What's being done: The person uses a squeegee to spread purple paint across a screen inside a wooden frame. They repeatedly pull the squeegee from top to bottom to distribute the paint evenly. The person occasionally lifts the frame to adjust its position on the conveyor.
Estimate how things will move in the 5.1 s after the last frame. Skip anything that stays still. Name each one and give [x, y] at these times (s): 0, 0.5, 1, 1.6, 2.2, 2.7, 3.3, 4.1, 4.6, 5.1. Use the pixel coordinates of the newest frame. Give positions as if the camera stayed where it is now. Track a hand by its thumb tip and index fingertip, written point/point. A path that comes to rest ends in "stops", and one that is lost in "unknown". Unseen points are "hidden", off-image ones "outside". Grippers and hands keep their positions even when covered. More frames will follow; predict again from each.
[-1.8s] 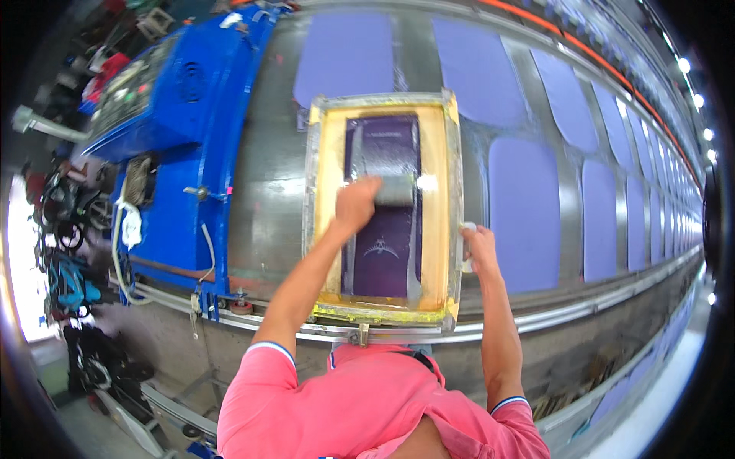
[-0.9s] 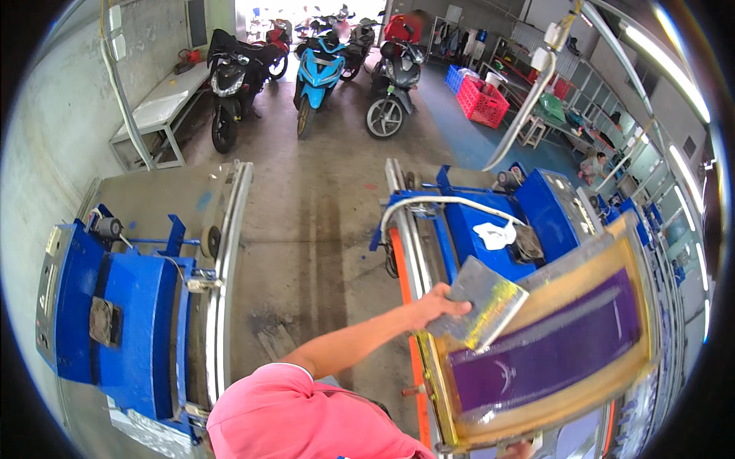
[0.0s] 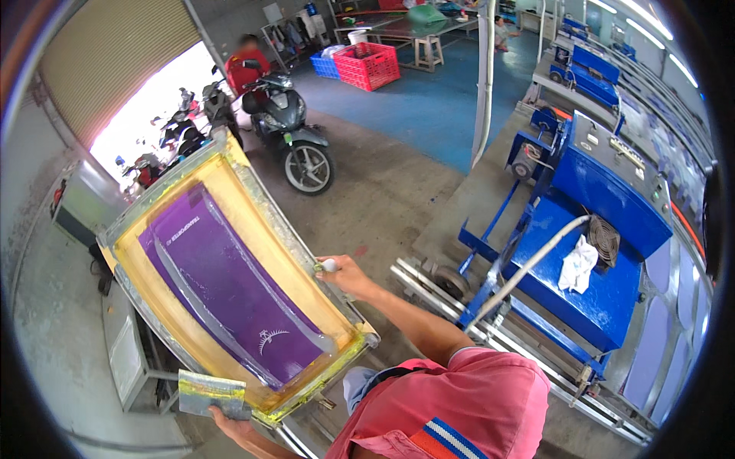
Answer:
wooden screen printing frame: [233, 281] [319, 153] [405, 110] [470, 89] [534, 93] [596, 123] [655, 177] [644, 263] [620, 279] [620, 280]
gray squeegee: [214, 395] [265, 225] [345, 132] [421, 95] [493, 86] [562, 103] [632, 149] [664, 260] [653, 270] [644, 282]
left hand: [208, 404]/[214, 389] [254, 225]/[265, 225] [337, 127]/[346, 136] [417, 91]/[422, 98] [489, 80]/[495, 89] [560, 97]/[564, 108] [631, 140]/[633, 150] [666, 256]/[663, 263] [656, 266]/[651, 272] [646, 276]/[644, 278]
right hand: [317, 275]/[312, 259] [376, 159]/[382, 153] [444, 115]/[448, 127] [488, 94]/[496, 102] [540, 100]/[545, 105] [591, 129]/[596, 133] [639, 176]/[642, 182] [623, 243]/[618, 246] [606, 246]/[602, 248] [607, 249]/[602, 251]

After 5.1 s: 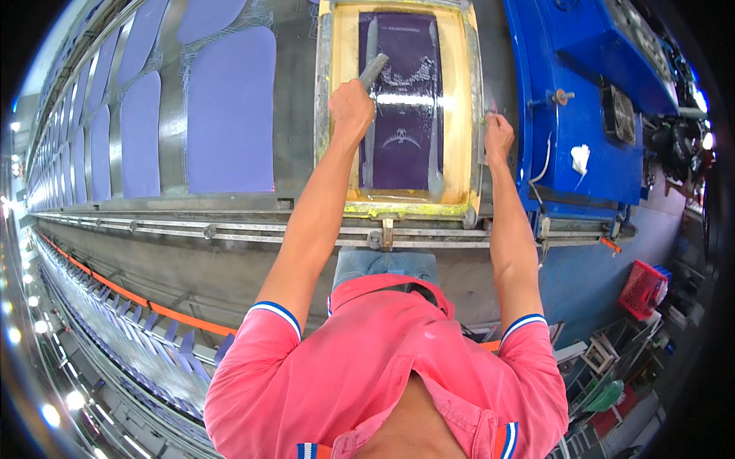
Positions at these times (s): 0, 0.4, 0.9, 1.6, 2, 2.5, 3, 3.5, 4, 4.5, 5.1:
wooden screen printing frame: [400, 103] [393, 102] [394, 99] [394, 99] [394, 99] [394, 99] [394, 99] [390, 102] [290, 96] [252, 111] [221, 107]
gray squeegee: [370, 73] [399, 195] [407, 81] [401, 119] [394, 166] [404, 6] [397, 172] [400, 187] [296, 182] [236, 198] [241, 62]
left hand: [357, 96]/[356, 96] [378, 198]/[386, 193] [390, 80]/[393, 78] [383, 123]/[393, 118] [377, 162]/[386, 157] [385, 5]/outside [380, 173]/[388, 166] [379, 191]/[390, 182] [270, 190]/[283, 176] [223, 208]/[230, 195] [230, 69]/[238, 63]
right hand: [490, 115]/[489, 115] [482, 110]/[481, 110] [422, 85]/[422, 83] [420, 122]/[413, 117] [412, 163]/[408, 160] [417, 9]/[419, 10] [413, 169]/[409, 165] [483, 111]/[484, 117] [386, 94]/[382, 108] [325, 101]/[330, 117] [236, 56]/[250, 45]

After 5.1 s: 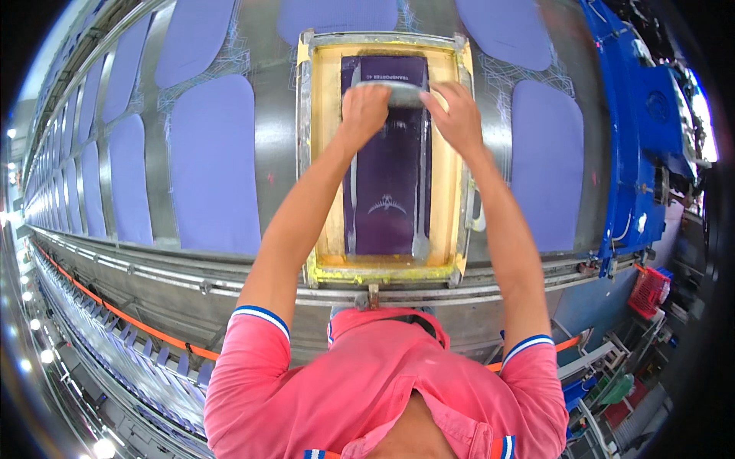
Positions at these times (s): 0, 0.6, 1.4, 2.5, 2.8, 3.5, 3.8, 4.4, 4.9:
wooden screen printing frame: [386, 155] [386, 155] [386, 155] [384, 152] [347, 146] [243, 156] [237, 159] stops
gray squeegee: [394, 94] [390, 101] [390, 62] [392, 250] [356, 247] [233, 252] [223, 193] [237, 57] [225, 244]
left hand: [378, 100]/[388, 94] [375, 101]/[379, 96] [373, 65]/[378, 61] [368, 255]/[381, 244] [329, 252]/[343, 240] [216, 258]/[226, 248] [213, 205]/[219, 191] [222, 68]/[231, 59] [217, 240]/[222, 235]
right hand: [424, 96]/[433, 85] [406, 105]/[404, 102] [405, 70]/[403, 67] [480, 164]/[483, 166] [453, 157]/[452, 159] [310, 161]/[315, 163] [290, 152]/[303, 144] [244, 63]/[246, 57] [233, 241]/[232, 235]

